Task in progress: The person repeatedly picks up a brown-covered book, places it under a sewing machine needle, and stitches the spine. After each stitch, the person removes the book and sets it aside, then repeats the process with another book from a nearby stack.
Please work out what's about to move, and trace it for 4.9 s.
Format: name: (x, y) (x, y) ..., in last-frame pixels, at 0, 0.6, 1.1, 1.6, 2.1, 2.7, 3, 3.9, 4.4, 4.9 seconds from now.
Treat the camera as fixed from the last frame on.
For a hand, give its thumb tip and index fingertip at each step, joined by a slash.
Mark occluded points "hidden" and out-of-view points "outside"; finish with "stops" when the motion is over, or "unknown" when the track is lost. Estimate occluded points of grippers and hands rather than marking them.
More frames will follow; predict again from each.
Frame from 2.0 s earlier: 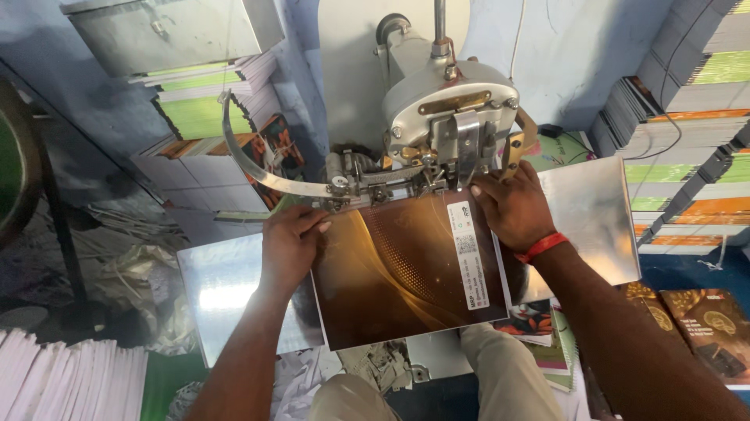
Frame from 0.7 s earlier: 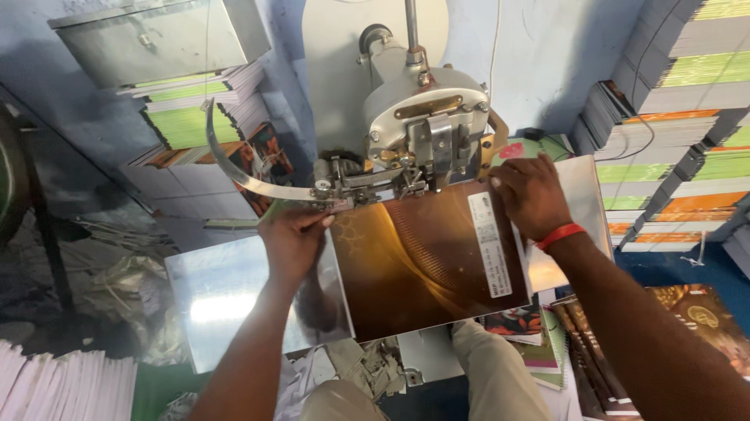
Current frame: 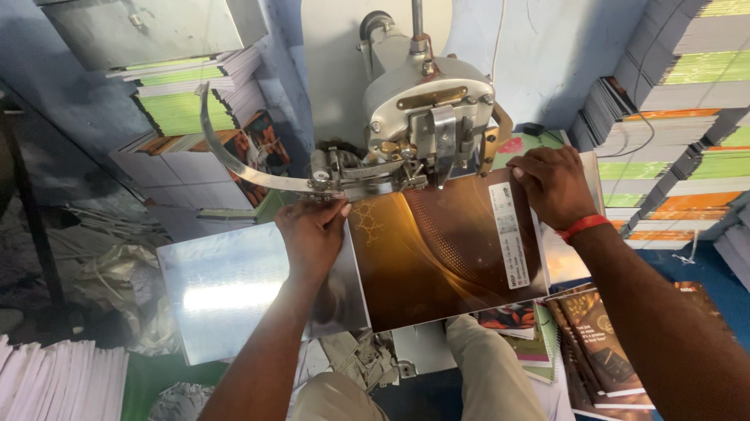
brown glossy-covered notebook: (448, 249) (486, 241) (492, 240) (508, 246) (708, 187) (664, 310) (683, 334) hidden hidden hidden
left hand: (347, 210)/(344, 199) (388, 206)/(383, 191) (396, 206)/(391, 190) (396, 214)/(389, 192) (397, 216)/(390, 191) (397, 216)/(388, 194) (397, 217)/(390, 192) (291, 312)/(294, 272) outside outside
right hand: (520, 171)/(513, 165) (560, 162)/(553, 159) (568, 159)/(561, 159) (514, 200)/(508, 183) outside (673, 315)/(682, 312) (658, 214)/(659, 215) (469, 183)/(477, 177) (344, 264)/(347, 256) (348, 270)/(348, 258)

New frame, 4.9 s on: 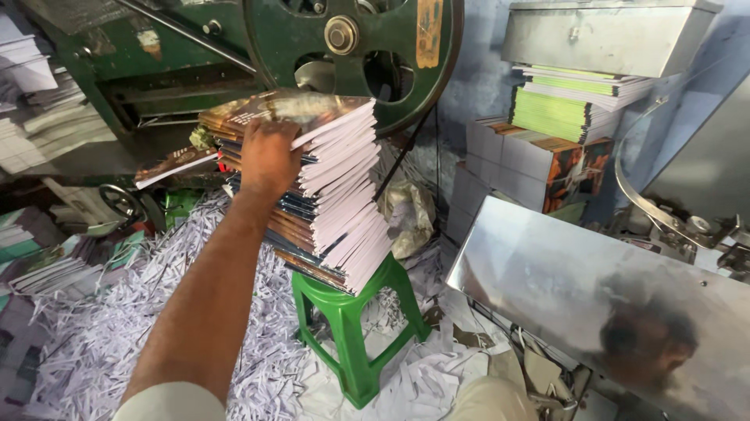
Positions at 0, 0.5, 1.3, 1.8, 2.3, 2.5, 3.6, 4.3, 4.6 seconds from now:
brown glossy-covered notebook: (287, 115) (336, 110) (646, 260) (665, 278) (702, 315) (687, 312) (460, 217) (579, 275) (593, 297)
left hand: (304, 147)/(299, 135) (357, 136)/(354, 132) (670, 408)/(669, 325) (700, 263)/(733, 188) (608, 265)/(614, 246) (549, 267)/(570, 231) (403, 215)/(403, 214) (543, 202)/(536, 198) (564, 212)/(546, 203)
right hand: (628, 333)/(634, 323) (631, 327)/(634, 310) (728, 287)/(730, 223) outside outside outside (559, 299)/(555, 280) (689, 302)/(721, 300) (738, 314)/outside

